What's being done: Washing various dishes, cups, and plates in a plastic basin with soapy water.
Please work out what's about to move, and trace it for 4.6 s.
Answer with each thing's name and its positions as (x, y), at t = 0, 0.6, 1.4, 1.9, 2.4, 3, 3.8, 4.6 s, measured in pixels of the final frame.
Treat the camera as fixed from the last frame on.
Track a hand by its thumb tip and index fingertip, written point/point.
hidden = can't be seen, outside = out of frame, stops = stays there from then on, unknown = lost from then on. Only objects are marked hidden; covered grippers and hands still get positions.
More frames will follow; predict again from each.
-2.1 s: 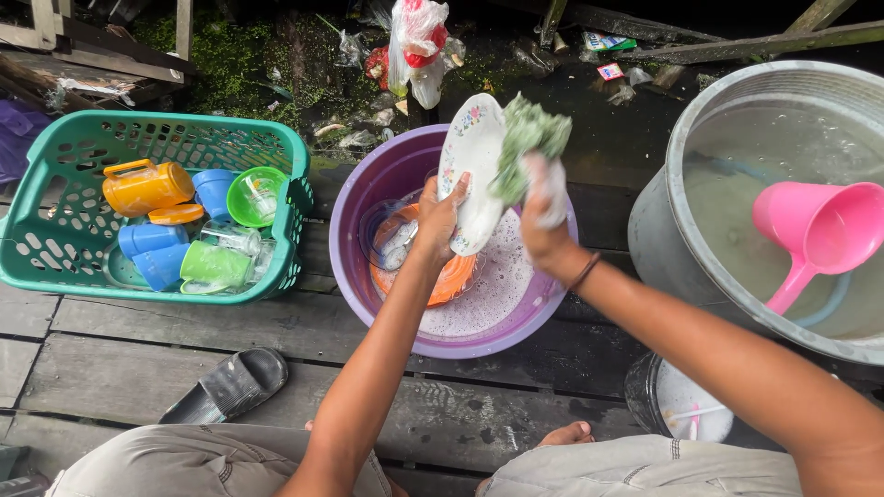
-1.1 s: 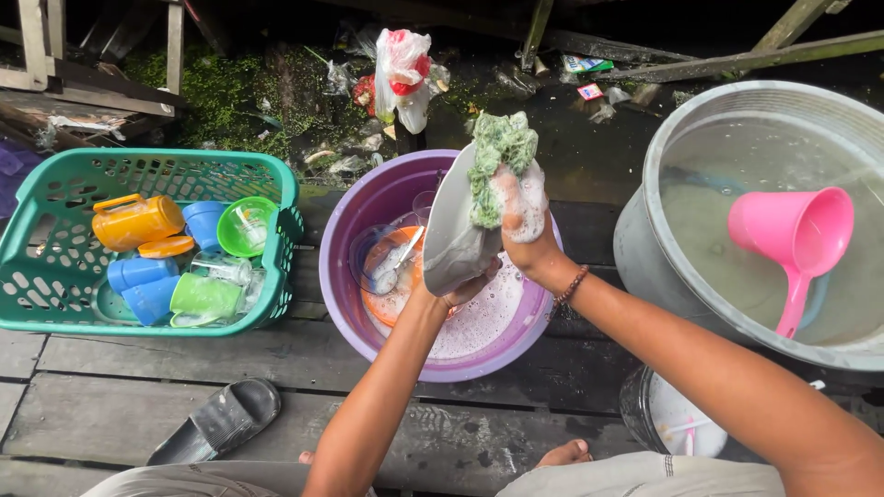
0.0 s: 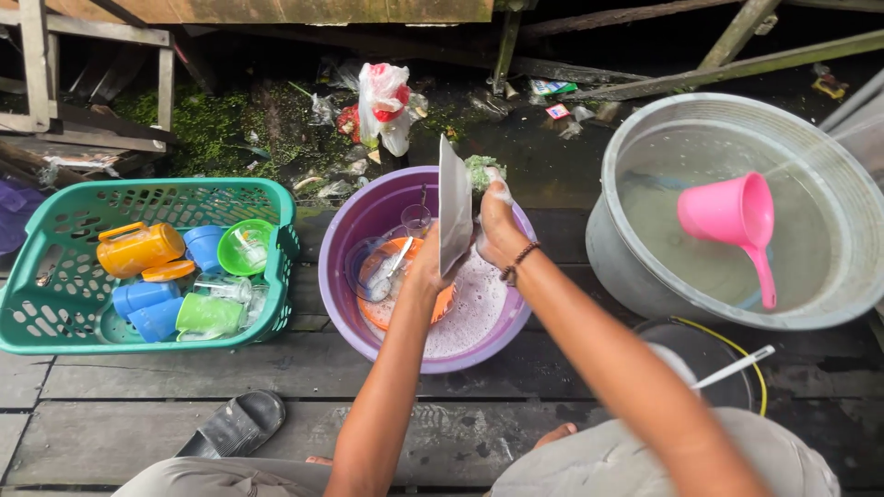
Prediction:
white floral plate: (453, 207) (444, 207) (424, 230) (445, 230) (433, 214) (442, 198) (463, 234) (467, 221)
green scrubbing cloth: (482, 175) (481, 216) (470, 234) (481, 215) (472, 198) (481, 212) (509, 195) (502, 215)
left hand: (452, 215)/(460, 219) (450, 220)/(452, 212) (422, 239)/(433, 229) (454, 246)/(454, 234) (440, 239)/(449, 241) (448, 235)/(453, 232) (467, 257)/(475, 269) (465, 235)/(464, 233)
right hand: (490, 168)/(462, 177) (484, 230)/(468, 212) (457, 239)/(443, 236) (473, 221)/(464, 208) (467, 227)/(469, 194) (466, 230)/(469, 211) (499, 192)/(484, 194) (491, 218)/(478, 210)

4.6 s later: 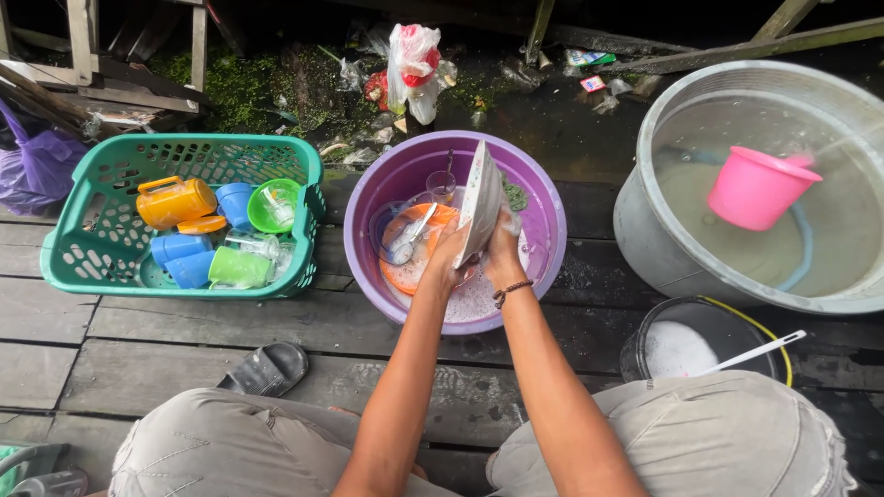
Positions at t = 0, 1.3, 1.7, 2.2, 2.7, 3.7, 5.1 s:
white floral plate: (478, 203) (464, 225) (453, 218) (469, 213) (456, 205) (457, 196) (438, 179)
green scrubbing cloth: (512, 197) (495, 219) (486, 201) (503, 208) (483, 199) (481, 195) (483, 203)
left hand: (475, 217)/(474, 215) (462, 232)/(458, 226) (461, 225)/(473, 218) (461, 217)/(463, 215) (459, 217)/(469, 211) (459, 216)/(463, 212) (441, 199)/(442, 210)
right hand: (501, 199)/(489, 192) (501, 214)/(470, 210) (482, 205)/(474, 204) (499, 202)/(487, 195) (474, 206)/(478, 191) (464, 204)/(469, 195) (443, 209)/(457, 197)

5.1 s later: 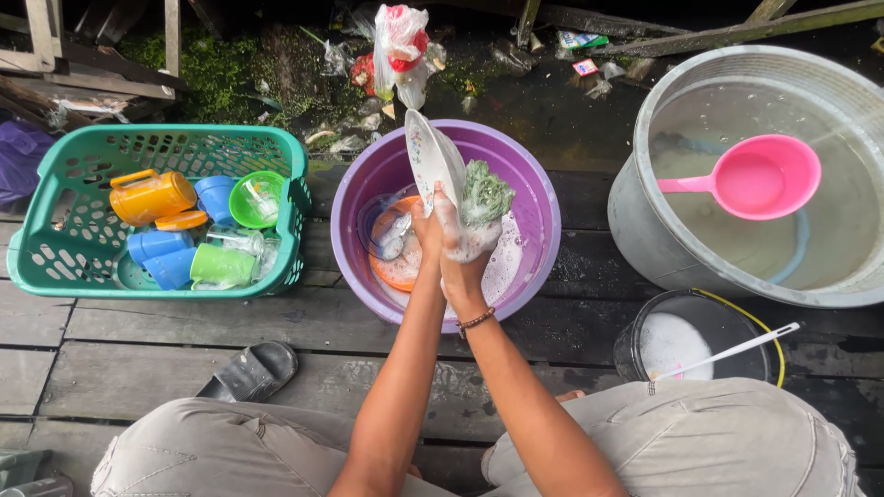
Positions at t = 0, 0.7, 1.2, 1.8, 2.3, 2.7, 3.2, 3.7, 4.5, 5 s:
white floral plate: (434, 166) (467, 187) (469, 148) (442, 162) (233, 197) (216, 229) (238, 225) (240, 228) stops
green scrubbing cloth: (483, 193) (548, 178) (540, 182) (530, 187) (515, 194) (514, 192) (514, 195) (513, 198) (525, 204) (517, 208)
left hand: (437, 187)/(438, 198) (429, 170)/(423, 150) (438, 166)/(429, 157) (416, 181)/(418, 173) (240, 221)/(229, 221) (220, 233)/(208, 250) (216, 240)/(201, 267) (204, 238)/(184, 269) (468, 262)/(459, 234) (457, 240)/(452, 230)
right hand: (441, 200)/(455, 186) (517, 178)/(512, 163) (556, 173)/(520, 142) (551, 163)/(529, 155) (543, 167)/(516, 170) (545, 168)/(517, 171) (543, 170)/(517, 173) (544, 172)/(518, 175) (555, 181)/(527, 184) (544, 181)/(521, 185)

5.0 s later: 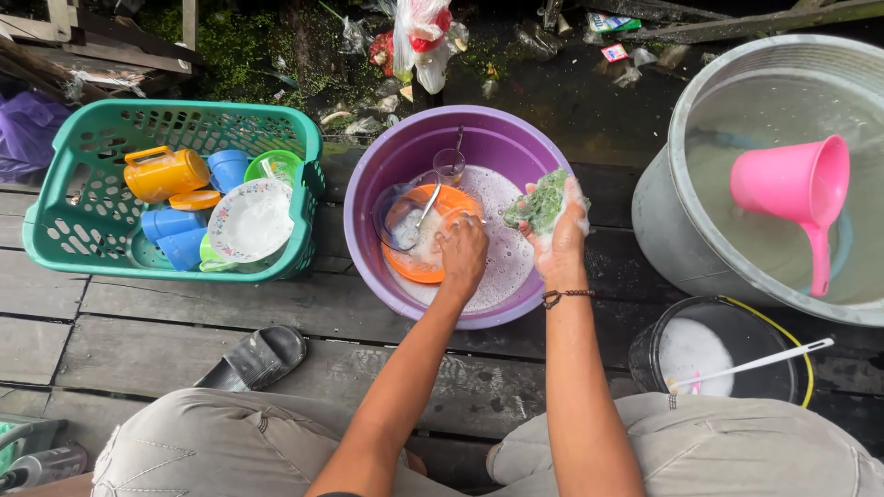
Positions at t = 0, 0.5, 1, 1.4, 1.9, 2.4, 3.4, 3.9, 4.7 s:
green scrubbing cloth: (540, 203) (525, 228) (493, 173) (564, 169) (536, 184) (462, 217) (528, 194) (532, 207) (540, 170)
clear glass plate: (437, 233) (437, 217) (504, 169) (506, 186) (485, 135) (443, 207) (524, 219) (472, 180) (516, 192)
left hand: (474, 233)/(469, 222) (431, 174)/(435, 173) (459, 144)/(478, 153) (477, 147)/(496, 164) (412, 141)/(427, 139) (398, 157)/(419, 151) (481, 176)/(508, 167) (422, 160)/(435, 133) (499, 213)/(507, 204)
right hand: (571, 176)/(546, 180) (545, 200)/(520, 204) (454, 190)/(468, 161) (555, 161)/(551, 163) (531, 166)/(520, 159) (458, 227)/(463, 198) (515, 212)/(531, 181) (548, 199)/(540, 177) (556, 175)/(542, 151)

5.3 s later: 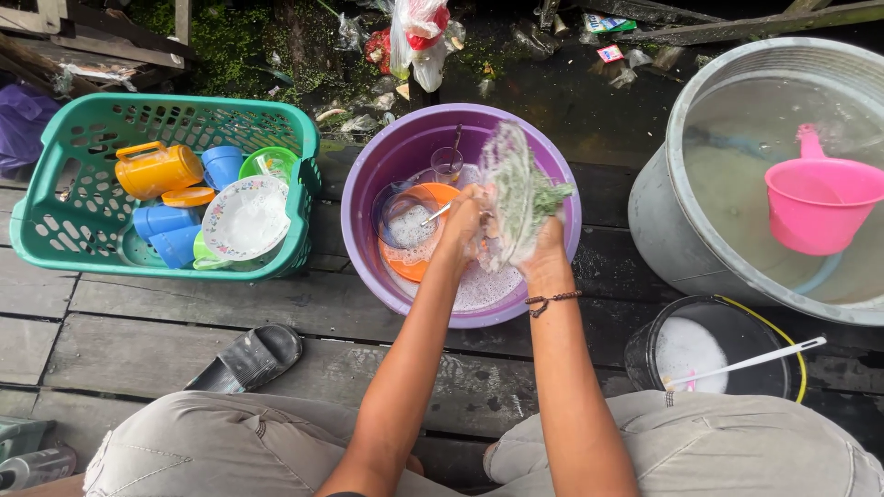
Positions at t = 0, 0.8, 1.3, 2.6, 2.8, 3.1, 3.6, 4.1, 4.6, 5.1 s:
green scrubbing cloth: (532, 197) (515, 180) (520, 184) (534, 188) (534, 188) (533, 190) (541, 217) (555, 206) (558, 201) (536, 200)
clear glass plate: (507, 196) (266, 150) (241, 208) (244, 218) stops
metal spoon: (434, 215) (434, 215) (434, 215) (441, 205) (449, 215) (444, 178) (502, 165) (516, 215) (535, 203) (483, 249)
left hand: (488, 205)/(489, 196) (271, 180)/(243, 187) (222, 240)/(211, 251) (430, 218)/(422, 214) (424, 224)/(424, 218) (429, 202)/(427, 196) (502, 170)/(491, 168) (502, 226)/(531, 209) (543, 198)/(543, 191) (504, 227)/(514, 202)
right hand: (548, 181)/(505, 177) (536, 166)/(497, 150) (539, 169)/(504, 155) (552, 169)/(521, 160) (548, 170)/(518, 163) (547, 174)/(519, 167) (564, 195)/(536, 198) (566, 197)/(554, 189) (568, 193)/(555, 184) (531, 202)/(528, 187)

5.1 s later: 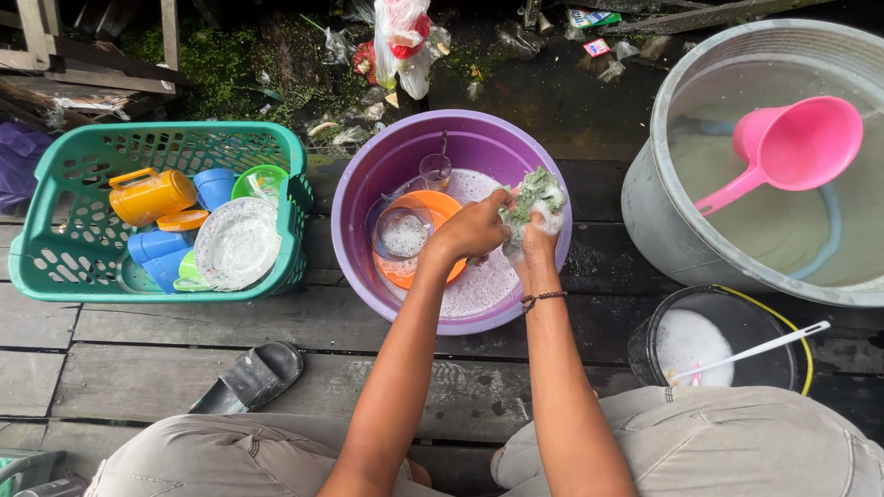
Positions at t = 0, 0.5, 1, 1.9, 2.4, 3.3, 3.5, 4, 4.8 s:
green scrubbing cloth: (533, 202) (521, 209) (518, 210) (507, 230) (499, 219) (507, 208) (508, 207) (518, 210) (505, 201)
metal spoon: (477, 260) (471, 259) (471, 254) (460, 253) (484, 274) (470, 279) (462, 277) hidden hidden
left hand: (501, 232)/(509, 206) (491, 235)/(505, 206) (487, 230)/(501, 207) (488, 247)/(486, 230) (492, 246)/(490, 241) (486, 227)/(489, 216) (486, 225)/(486, 233) (496, 239)/(488, 233) (481, 227)/(487, 215)
right hand: (528, 204)/(524, 189) (523, 210)/(516, 201) (520, 211)/(512, 199) (530, 211)/(496, 210) (518, 199)/(501, 204) (503, 206)/(507, 192) (511, 192)/(505, 197) (523, 196)/(518, 190) (503, 199)/(499, 190)

